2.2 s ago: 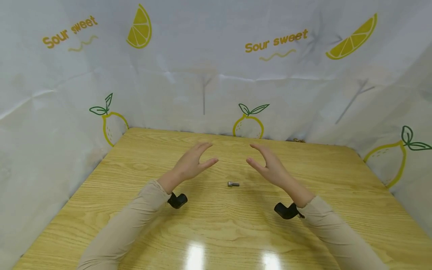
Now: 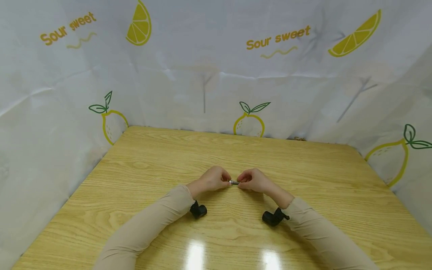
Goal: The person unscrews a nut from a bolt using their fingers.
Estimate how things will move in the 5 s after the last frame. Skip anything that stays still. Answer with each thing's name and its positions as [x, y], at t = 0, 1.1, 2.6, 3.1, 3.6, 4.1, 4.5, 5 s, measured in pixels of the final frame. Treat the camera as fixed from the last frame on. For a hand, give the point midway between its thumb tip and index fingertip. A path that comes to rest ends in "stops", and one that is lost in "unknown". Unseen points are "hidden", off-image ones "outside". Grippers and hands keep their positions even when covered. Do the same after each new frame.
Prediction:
silver metal bolt: [234, 183] [231, 176] [229, 162] stops
small silver nut: [232, 182] [229, 176] [230, 162] stops
left hand: [236, 184] [234, 178] [232, 163] stops
right hand: [243, 184] [241, 178] [237, 163] [234, 164] stops

